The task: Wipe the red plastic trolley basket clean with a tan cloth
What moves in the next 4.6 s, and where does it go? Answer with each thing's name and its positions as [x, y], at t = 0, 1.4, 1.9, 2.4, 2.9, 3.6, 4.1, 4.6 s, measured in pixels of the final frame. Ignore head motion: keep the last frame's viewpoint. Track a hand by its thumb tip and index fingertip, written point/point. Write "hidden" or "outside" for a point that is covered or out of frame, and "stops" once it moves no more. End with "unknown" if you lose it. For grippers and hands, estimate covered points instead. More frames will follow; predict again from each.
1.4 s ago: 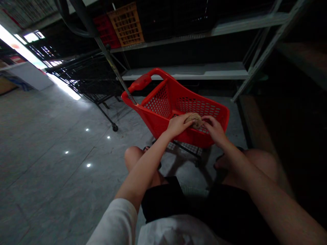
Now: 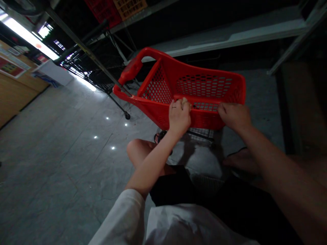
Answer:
tan cloth: [185, 103] [147, 99] [190, 117] [184, 121] [165, 118] [168, 120] [177, 124] [201, 132]
left hand: [189, 107]/[188, 103] [150, 105]/[150, 102] [194, 125]/[198, 120] [194, 126]/[197, 119] [163, 121]/[159, 116] [163, 121]/[161, 118] [174, 127]/[174, 123] [206, 135]/[209, 134]
right hand: [220, 107]/[220, 112] [220, 112]/[220, 119] [226, 113]/[227, 120] [223, 113]/[224, 120] [220, 114]/[220, 121] [221, 114]/[220, 121] [222, 113]/[221, 120] [220, 111]/[219, 118]

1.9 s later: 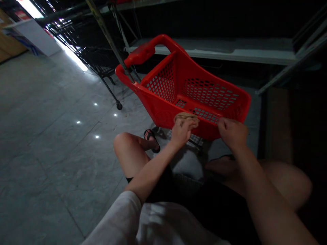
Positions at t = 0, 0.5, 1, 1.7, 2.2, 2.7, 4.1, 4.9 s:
tan cloth: [186, 119] [179, 121] [161, 115] [163, 118] [172, 123] [193, 135] [207, 137] [195, 132]
left hand: [189, 127]/[193, 123] [188, 128]/[192, 122] [158, 118]/[155, 112] [158, 118]/[156, 114] [168, 126]/[168, 122] [197, 139]/[200, 138] [206, 143]/[211, 140] [196, 135]/[197, 132]
right hand: [220, 121]/[220, 128] [217, 120]/[217, 127] [215, 120]/[213, 127] [216, 121]/[214, 127] [217, 120]/[214, 126] [216, 118]/[213, 124] [211, 114]/[208, 122] [216, 117]/[214, 124]

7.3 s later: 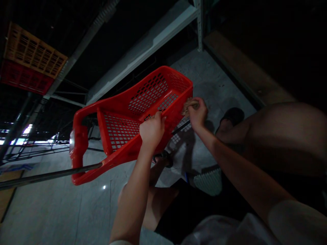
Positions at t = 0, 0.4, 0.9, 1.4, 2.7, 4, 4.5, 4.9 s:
red plastic shopping trolley: [139, 121] [139, 119] [141, 118] [140, 118] [137, 122] [134, 114] [132, 114] [134, 113]
tan cloth: [190, 105] [189, 109] [180, 124] [176, 127] [182, 124] hidden [158, 144] [151, 143]
left hand: [163, 118]/[158, 115] [162, 119]/[158, 116] [164, 120]/[160, 116] [164, 118]/[159, 116] [164, 119]/[160, 117] [146, 121]/[144, 122] [147, 116]/[147, 118] [148, 112]/[150, 113]
right hand: [190, 107]/[191, 101] [191, 109]/[191, 104] [178, 127]/[179, 123] [178, 129]/[177, 123] [181, 128]/[181, 122] unknown

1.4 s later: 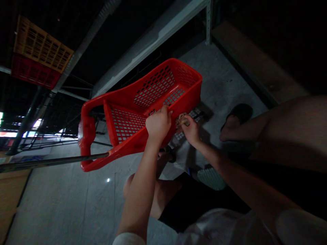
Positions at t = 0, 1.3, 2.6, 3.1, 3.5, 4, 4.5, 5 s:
red plastic shopping trolley: [146, 111] [143, 115] [139, 107] [138, 107] [140, 105] [124, 115] [125, 111] [119, 112]
tan cloth: [181, 121] [187, 119] hidden [162, 138] [155, 137] [144, 135] [127, 132] [149, 119]
left hand: [170, 112]/[165, 110] [170, 112]/[165, 111] [151, 114]/[149, 115] [153, 109]/[152, 112] [154, 105]/[155, 107] [144, 138]/[154, 128] [126, 142]/[125, 138] [141, 126]/[140, 124]

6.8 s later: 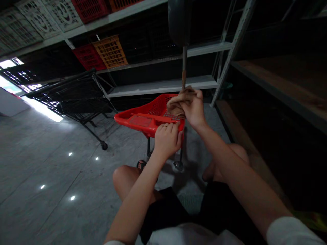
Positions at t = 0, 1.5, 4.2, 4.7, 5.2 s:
red plastic shopping trolley: [156, 116] [173, 118] [172, 117] [173, 116] [170, 113]
tan cloth: [180, 103] [190, 127] hidden hidden [186, 130]
left hand: [182, 130]/[179, 124] [183, 140]/[182, 131] [184, 128]/[181, 124] [186, 128]/[183, 123] [186, 124]/[183, 119]
right hand: [179, 100]/[180, 95] [187, 131]/[186, 126] unknown

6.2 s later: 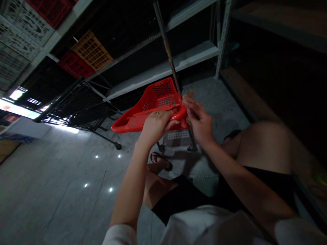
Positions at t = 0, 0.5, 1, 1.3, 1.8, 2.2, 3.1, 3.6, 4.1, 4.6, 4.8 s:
red plastic shopping trolley: [156, 108] [157, 113] [154, 114] [158, 116] [157, 112] [158, 111] [165, 109] [166, 109] [167, 101] [171, 101] [174, 97]
tan cloth: [189, 99] [195, 104] [192, 106] [190, 113] [201, 92] [185, 113] [196, 89] [187, 104] [174, 115] [211, 84] [217, 77]
left hand: [177, 122]/[174, 113] [193, 112]/[187, 106] [181, 110]/[184, 103] [169, 118]/[166, 102] [179, 110]/[173, 96] [176, 109]/[174, 93] [176, 116]/[165, 114] [171, 118]/[161, 114] [173, 117]/[164, 113] [181, 117]/[170, 112] [181, 116]/[172, 112]
right hand: [186, 111]/[181, 106] [196, 88]/[190, 91] [190, 99]/[183, 95] [186, 102]/[176, 99] [197, 92]/[188, 87] [184, 100]/[174, 94] [190, 86]/[182, 87] [184, 97]/[174, 95] [175, 111]/[165, 107] [216, 83]/[212, 72] [222, 78]/[222, 65]

